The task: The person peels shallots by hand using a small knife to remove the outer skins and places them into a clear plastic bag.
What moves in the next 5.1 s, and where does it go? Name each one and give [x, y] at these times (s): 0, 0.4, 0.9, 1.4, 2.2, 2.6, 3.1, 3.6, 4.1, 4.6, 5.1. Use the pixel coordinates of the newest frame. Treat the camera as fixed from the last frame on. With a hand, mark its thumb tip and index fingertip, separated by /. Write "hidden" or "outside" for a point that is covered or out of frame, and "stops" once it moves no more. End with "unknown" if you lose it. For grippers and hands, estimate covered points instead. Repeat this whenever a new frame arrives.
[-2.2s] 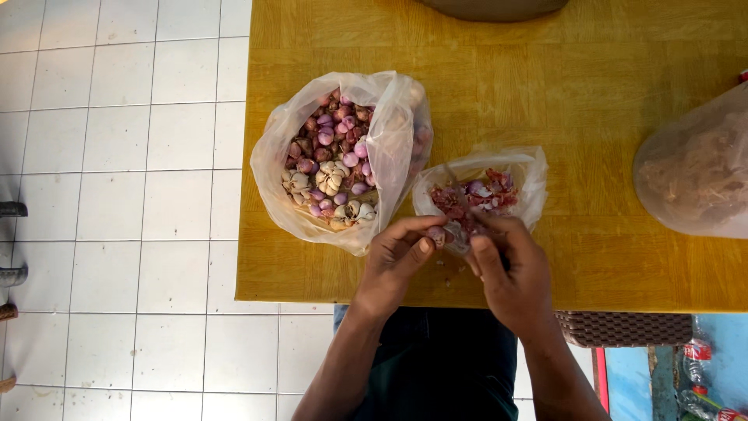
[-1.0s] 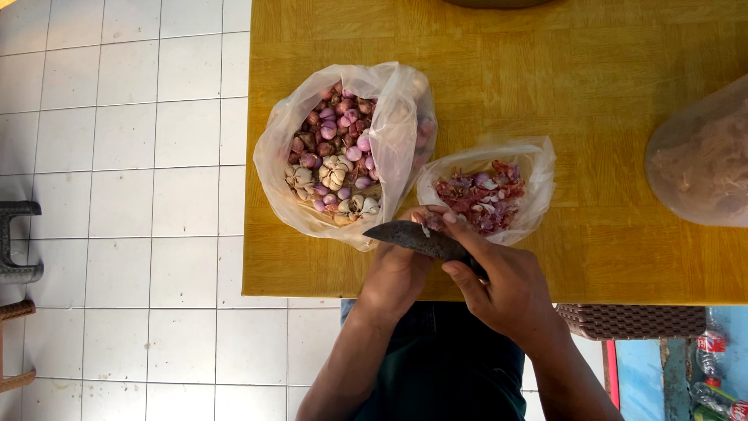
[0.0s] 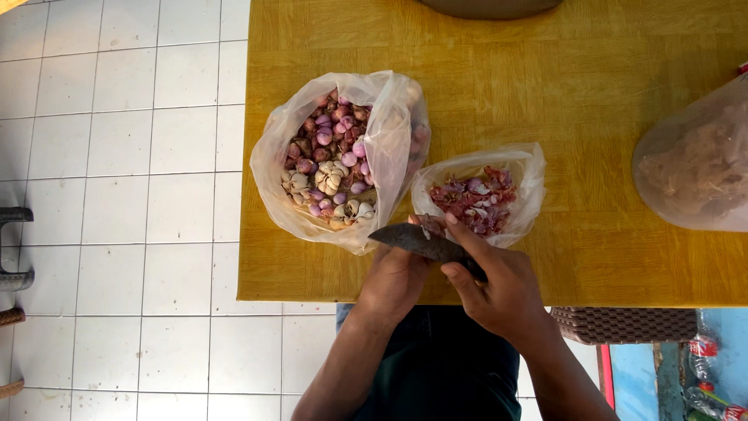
small dark knife: [430, 244] [421, 246] [432, 247] [432, 241] [484, 196] [475, 208] [428, 241] [439, 232] [436, 236] [449, 228] [434, 230]
left hand: [412, 226]/[434, 229] [409, 220]/[436, 226] [409, 221]/[433, 225] [414, 231]/[433, 230] [414, 221]/[444, 219] [409, 220]/[433, 217] [415, 229]/[422, 215] [420, 229]/[432, 218] [424, 230]/[432, 213] [417, 224]/[433, 213] [420, 226]/[428, 210]
right hand: [442, 268]/[451, 218] [435, 267]/[439, 223] [442, 267]/[446, 220] [443, 263]/[442, 228] [489, 221]/[501, 212] [482, 233]/[492, 201] [437, 264]/[441, 218] [447, 254]/[445, 220] [444, 259]/[445, 216] [460, 248]/[446, 222] [439, 252]/[442, 212]

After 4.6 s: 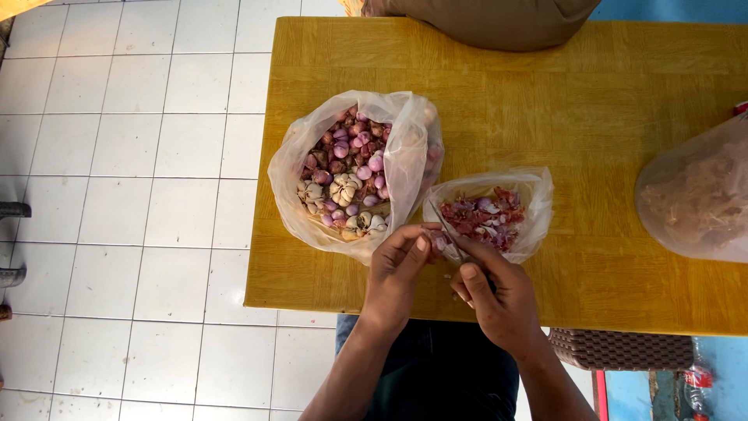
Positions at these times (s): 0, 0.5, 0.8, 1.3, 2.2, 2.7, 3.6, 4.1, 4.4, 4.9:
small dark knife: [455, 244] [440, 245] [447, 250] [482, 216] [488, 218] [446, 254] [460, 245] [444, 252] [457, 249] [481, 220]
left hand: [425, 239]/[440, 229] [427, 241]/[435, 226] [430, 246]/[435, 229] [418, 236]/[429, 222] [436, 237]/[447, 223] [441, 245]/[448, 226] [429, 243]/[439, 228] [434, 251]/[439, 233] [429, 242]/[442, 231] [421, 235]/[435, 225]
right hand: [465, 265]/[452, 238] [445, 267]/[450, 229] [452, 269]/[450, 237] [491, 243]/[485, 215] [492, 244]/[505, 237] [454, 278]/[462, 232] [468, 267]/[467, 230] [450, 273]/[453, 238] [469, 268]/[452, 238] [485, 241]/[484, 232]

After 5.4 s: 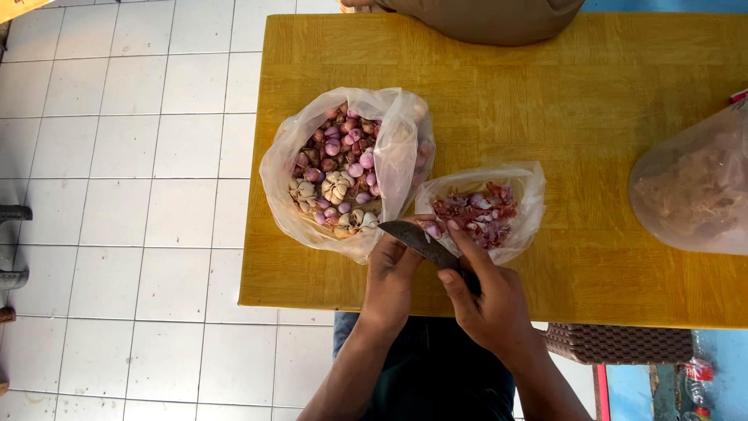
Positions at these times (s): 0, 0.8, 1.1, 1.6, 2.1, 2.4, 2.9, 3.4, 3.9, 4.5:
small dark knife: [435, 250] [453, 242] [444, 250] [441, 246] [442, 247] [450, 243] [475, 226] [486, 212] [480, 219] [451, 229]
left hand: [424, 238]/[433, 226] [427, 240]/[437, 229] [429, 240]/[439, 225] [431, 241]/[438, 220] [430, 241]/[440, 220] [427, 239]/[434, 215] [417, 235]/[423, 211] [414, 234]/[420, 210] [426, 238]/[433, 218] [420, 234]/[428, 217]
right hand: [441, 274]/[454, 224] [466, 261]/[447, 237] [452, 271]/[456, 224] [446, 266]/[445, 232] [451, 266]/[441, 235] [462, 261]/[444, 236] [484, 244]/[467, 222] [487, 229]/[485, 222] [484, 235]/[481, 220] [458, 250]/[459, 225]

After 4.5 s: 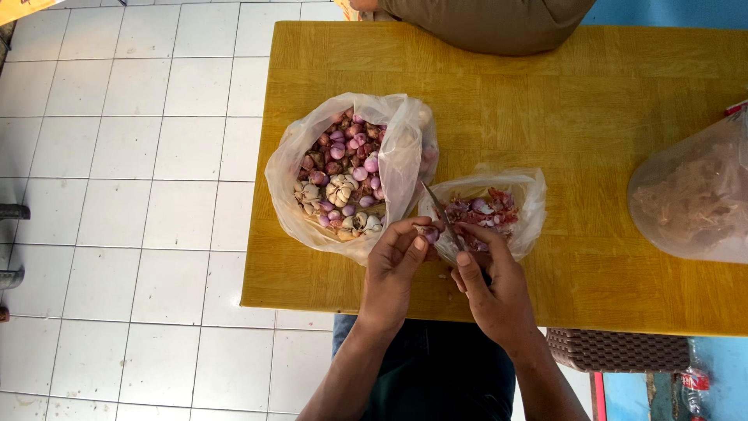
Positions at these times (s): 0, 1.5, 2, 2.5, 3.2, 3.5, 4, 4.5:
small dark knife: [452, 234] [431, 251] [444, 243] [431, 248] [441, 252] [440, 252] [443, 250] [466, 238]
right hand: [460, 255]/[460, 230] [436, 274]/[446, 229] [446, 262]/[445, 228] [435, 268]/[443, 231] [446, 271]/[454, 228] [443, 273]/[448, 232] [450, 270]/[445, 237] [476, 260]/[455, 237]

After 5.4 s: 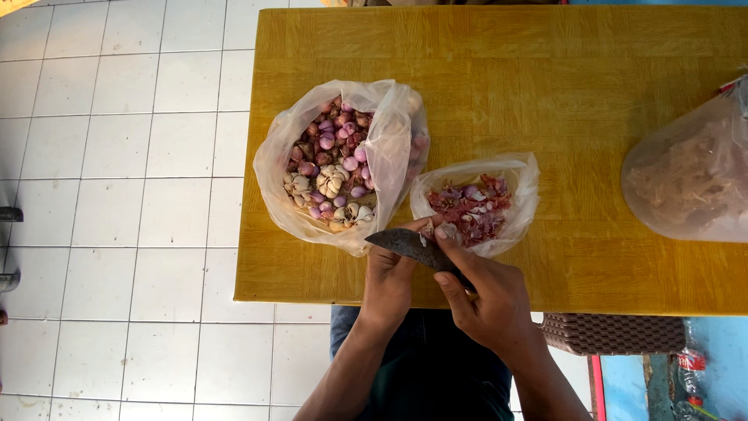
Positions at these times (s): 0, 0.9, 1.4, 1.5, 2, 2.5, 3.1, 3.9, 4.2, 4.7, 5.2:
small dark knife: [427, 251] [424, 247] [437, 251] [428, 251] [427, 246] [427, 242] [427, 254] [424, 261] [436, 255] [431, 265] [445, 251]
small purple shallot: [429, 232] [425, 228] [427, 230] [426, 231] [424, 230] [425, 227] [426, 234] [426, 242] [427, 253] [431, 246] [426, 254]
left hand: [423, 240]/[434, 222] [418, 238]/[429, 226] [414, 236]/[425, 225] [420, 237]/[431, 226] [415, 237]/[428, 228] [417, 239]/[426, 226] [414, 243]/[426, 228] [421, 257]/[426, 236] [422, 256]/[429, 247] [419, 255]/[427, 240] [419, 253]/[430, 248]
right hand: [434, 274]/[442, 231] [435, 268]/[438, 230] [442, 271]/[448, 229] [435, 274]/[438, 232] [434, 267]/[436, 231] [435, 265]/[439, 230] [436, 276]/[440, 239] [433, 283]/[440, 243] [445, 276]/[440, 247] [441, 287]/[450, 242] [453, 275]/[453, 240]

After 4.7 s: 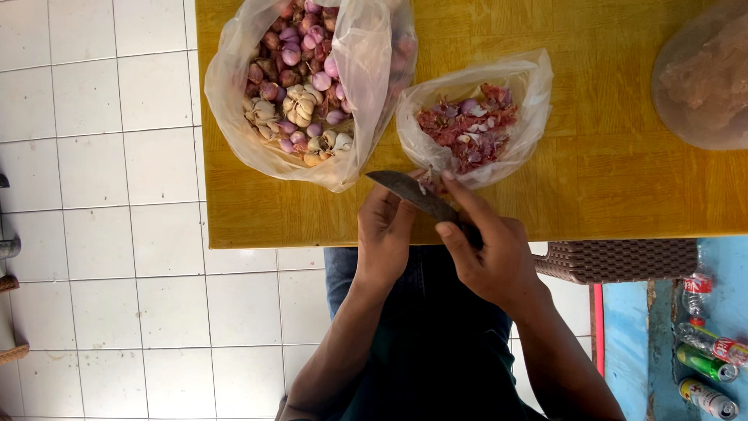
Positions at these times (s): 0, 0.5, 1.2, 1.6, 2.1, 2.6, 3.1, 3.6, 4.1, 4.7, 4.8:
small dark knife: [428, 202] [444, 186] [434, 193] [451, 186] [430, 199] [454, 188] [453, 188] [478, 159] [478, 164] [445, 202] [433, 212]
small purple shallot: [428, 182] [422, 192] [427, 196] [428, 192] [428, 186] [432, 193] [433, 187] [427, 181] [413, 184] [411, 191] [404, 194]
small clear plastic bag of shallot skins: [473, 122] [473, 122] [473, 122] [473, 122] [473, 122] [473, 122] [473, 122] [466, 135] [461, 162] [447, 172] [447, 172]
left hand: [415, 193]/[422, 176] [413, 191]/[426, 185] [419, 193]/[431, 185] [419, 191]/[433, 182] [422, 195]/[435, 177] [427, 198]/[438, 179] [434, 191]/[434, 179] [433, 190]/[431, 169] [418, 192]/[414, 174] [416, 198]/[408, 176] [415, 198]/[408, 176]
right hand: [440, 226]/[448, 175] [453, 211]/[452, 172] [445, 217]/[438, 183] [460, 209]/[447, 183] [440, 222]/[442, 183] [466, 209]/[448, 183] [461, 208]/[450, 179] [491, 187]/[482, 161] [489, 194]/[481, 162] [455, 231]/[461, 178] [444, 236]/[456, 182]

